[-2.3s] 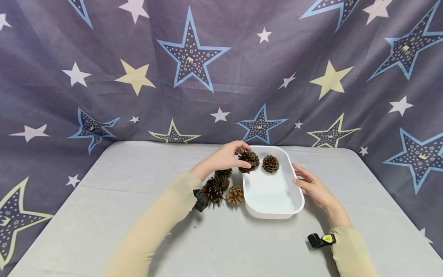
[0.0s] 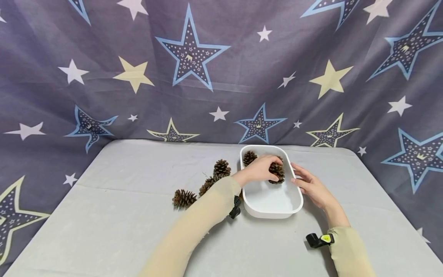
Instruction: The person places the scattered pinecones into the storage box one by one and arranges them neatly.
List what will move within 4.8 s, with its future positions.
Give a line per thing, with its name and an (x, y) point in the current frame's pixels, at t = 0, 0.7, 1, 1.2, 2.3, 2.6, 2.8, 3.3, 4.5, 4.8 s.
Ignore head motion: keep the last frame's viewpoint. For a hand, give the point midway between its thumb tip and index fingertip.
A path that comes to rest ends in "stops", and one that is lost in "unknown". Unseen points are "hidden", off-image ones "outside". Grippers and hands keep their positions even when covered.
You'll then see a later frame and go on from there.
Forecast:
left hand: (276, 170) (277, 171) (278, 171) (278, 171) (270, 167) (261, 163) (255, 162) (236, 161) (221, 164) (223, 164)

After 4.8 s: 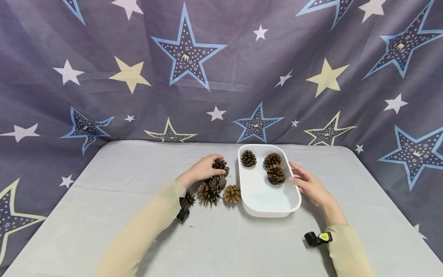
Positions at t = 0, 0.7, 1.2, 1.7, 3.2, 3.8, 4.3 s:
round brown pinecone: (220, 166) (222, 164) (223, 159) (229, 154) (251, 160) (254, 164) (253, 166)
left hand: (220, 163) (222, 161) (223, 154) (229, 152) (252, 159) (254, 164) (252, 167)

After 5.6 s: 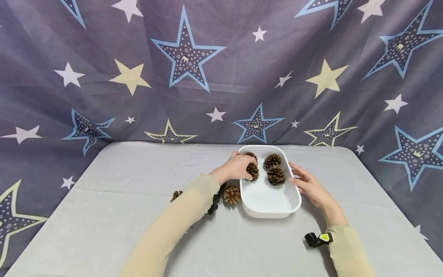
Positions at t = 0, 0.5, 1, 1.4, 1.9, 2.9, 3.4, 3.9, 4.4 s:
elongated brown pinecone: (176, 195) (176, 195) (176, 195) (176, 195) (176, 195) (176, 195) (182, 201) (184, 199) (185, 199)
left hand: (251, 172) (249, 170) (245, 164) (234, 161) (219, 168) (198, 188) (190, 194) (187, 201) (187, 202)

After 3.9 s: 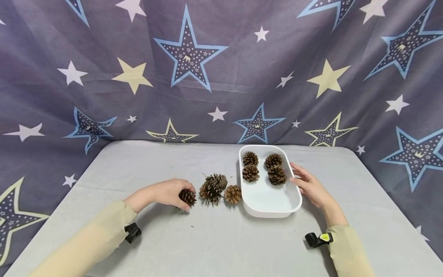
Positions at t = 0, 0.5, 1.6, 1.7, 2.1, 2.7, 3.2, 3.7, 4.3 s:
elongated brown pinecone: (186, 198) (187, 198) (181, 192) (181, 191) (184, 186) (199, 179) (211, 175) (228, 172) (247, 171)
left hand: (188, 200) (188, 201) (183, 192) (184, 191) (186, 187) (201, 182) (214, 175) (231, 171) (247, 171)

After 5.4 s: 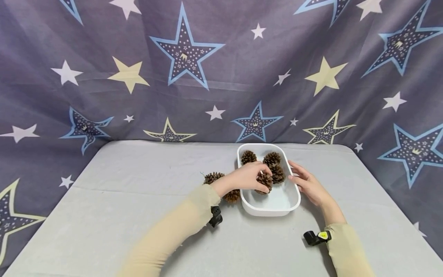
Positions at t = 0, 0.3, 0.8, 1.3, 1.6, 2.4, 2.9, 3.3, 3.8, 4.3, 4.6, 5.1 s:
elongated brown pinecone: (264, 182) (268, 183) (273, 189) (274, 190) (275, 189) (278, 185) stops
left hand: (266, 183) (270, 184) (274, 188) (275, 189) (276, 189) (277, 183) (277, 180) (273, 177) (252, 167) (226, 163) (217, 166) (213, 172)

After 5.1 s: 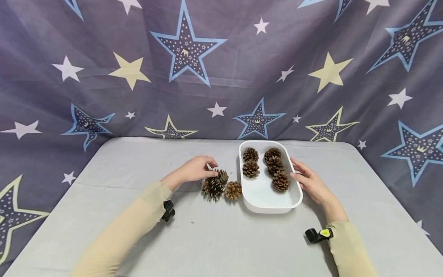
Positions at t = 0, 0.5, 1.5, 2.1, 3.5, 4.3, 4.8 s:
dark brown pinecone: (217, 178) (217, 177) (218, 174) (218, 167) (248, 159) (256, 174) (255, 179)
left hand: (214, 170) (216, 173) (218, 170) (220, 166) (249, 157) (259, 173) (257, 177)

